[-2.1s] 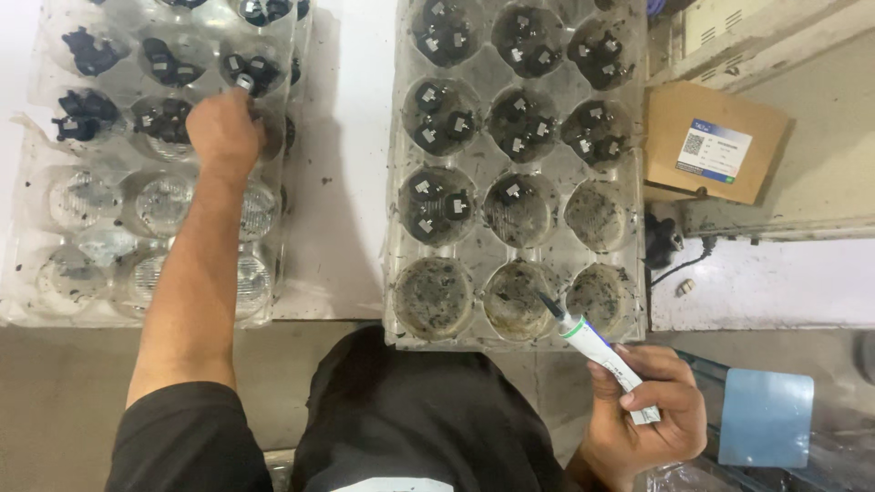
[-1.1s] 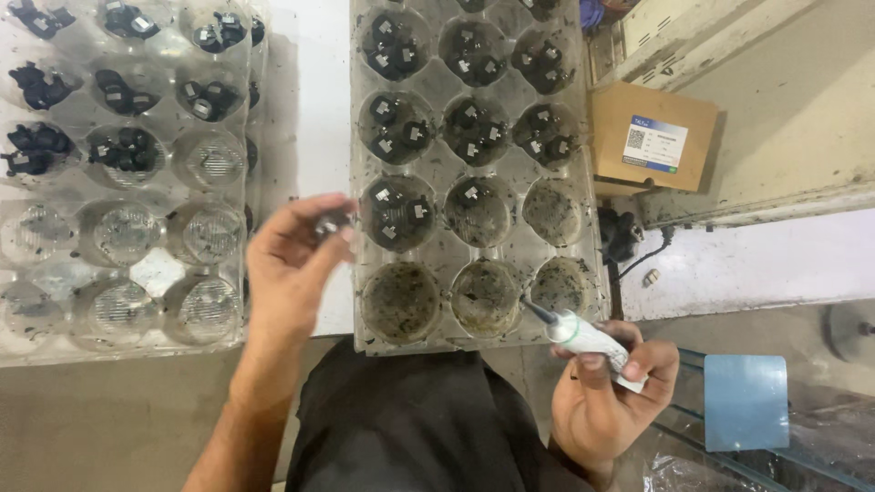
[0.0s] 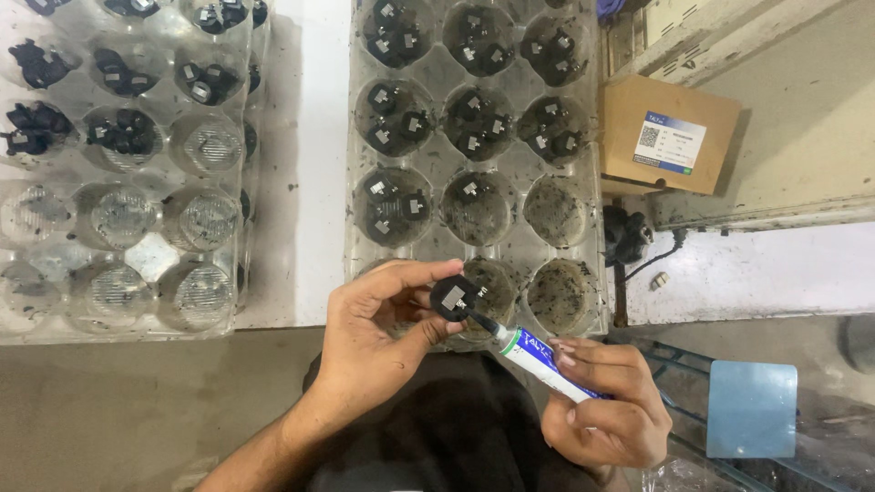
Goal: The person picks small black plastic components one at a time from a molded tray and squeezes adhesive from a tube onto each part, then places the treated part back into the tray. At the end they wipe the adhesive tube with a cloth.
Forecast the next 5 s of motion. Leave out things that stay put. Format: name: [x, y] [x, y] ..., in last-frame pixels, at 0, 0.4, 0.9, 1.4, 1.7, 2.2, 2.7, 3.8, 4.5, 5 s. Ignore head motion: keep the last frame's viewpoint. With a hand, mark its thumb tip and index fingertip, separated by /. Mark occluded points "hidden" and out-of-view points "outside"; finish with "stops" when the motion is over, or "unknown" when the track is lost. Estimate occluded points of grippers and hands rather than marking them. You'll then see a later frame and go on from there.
white and blue adhesive tube: [544, 365] [545, 361] [552, 360] [556, 358] [555, 358] [634, 351] [632, 320] [623, 282] [605, 215] [605, 215]
small black plastic component: [454, 297] [451, 292] [460, 297] [475, 309] [475, 306] [471, 211] [487, 233] hidden hidden [452, 231]
gray wiping cloth: [629, 242] [629, 242] [629, 242] [629, 242] [629, 242] [629, 242] [629, 242] [629, 242] [625, 252] [612, 268]
left hand: [452, 322]/[458, 267] [456, 318]/[456, 263] [467, 328]/[467, 270] [472, 335]/[484, 289] [468, 328]/[483, 291] [460, 234]/[466, 197] [464, 240]/[491, 220] [591, 286]/[588, 253] [606, 270]/[606, 259] [605, 298]/[609, 288]
right hand: [559, 368]/[583, 396] [554, 366]/[581, 394] [559, 358]/[588, 390] [568, 366]/[592, 392] [569, 366]/[590, 390] [621, 347]/[658, 387] [651, 347]/[667, 342] [650, 288]/[649, 286] [771, 276]/[678, 231] [709, 308]/[641, 245]

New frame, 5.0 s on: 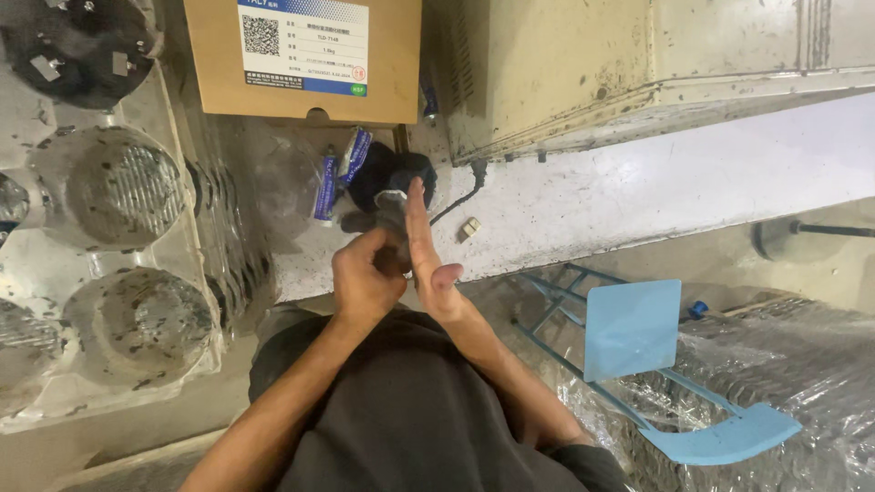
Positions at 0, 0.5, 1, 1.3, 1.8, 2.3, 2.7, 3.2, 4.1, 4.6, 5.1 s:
white and blue adhesive tube: [355, 154] [355, 154] [355, 154] [355, 154] [355, 154] [355, 150] [385, 152] [398, 252] [432, 264] [428, 271] [424, 264]
gray wiping cloth: [387, 223] [367, 220] [387, 240] [374, 242] [368, 232] [349, 245] [345, 241] [347, 227] [347, 229] [368, 241] [385, 232]
left hand: [394, 260]/[395, 247] [364, 240]/[359, 223] [404, 285]/[402, 277] [387, 269]/[382, 261] [372, 273]/[373, 263] [358, 268]/[348, 264] [352, 264]/[342, 258] [365, 274]/[356, 263] [332, 237]/[326, 229] [328, 249]/[351, 237] [370, 260]/[369, 239]
right hand: [458, 278]/[415, 189] [538, 279]/[439, 184] [506, 287]/[416, 191] [466, 316]/[400, 205] [458, 260]/[404, 177] [341, 141]/[369, 146] [365, 153]/[377, 147] [401, 263]/[405, 254] [437, 277]/[438, 256] [445, 288]/[442, 266] [438, 280]/[435, 256]

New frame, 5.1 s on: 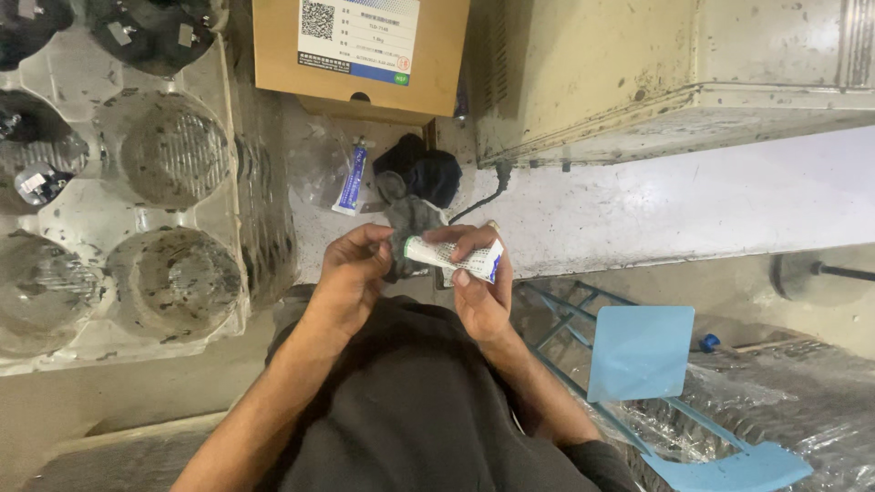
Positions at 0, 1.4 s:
white and blue adhesive tube: [448, 256] [432, 268]

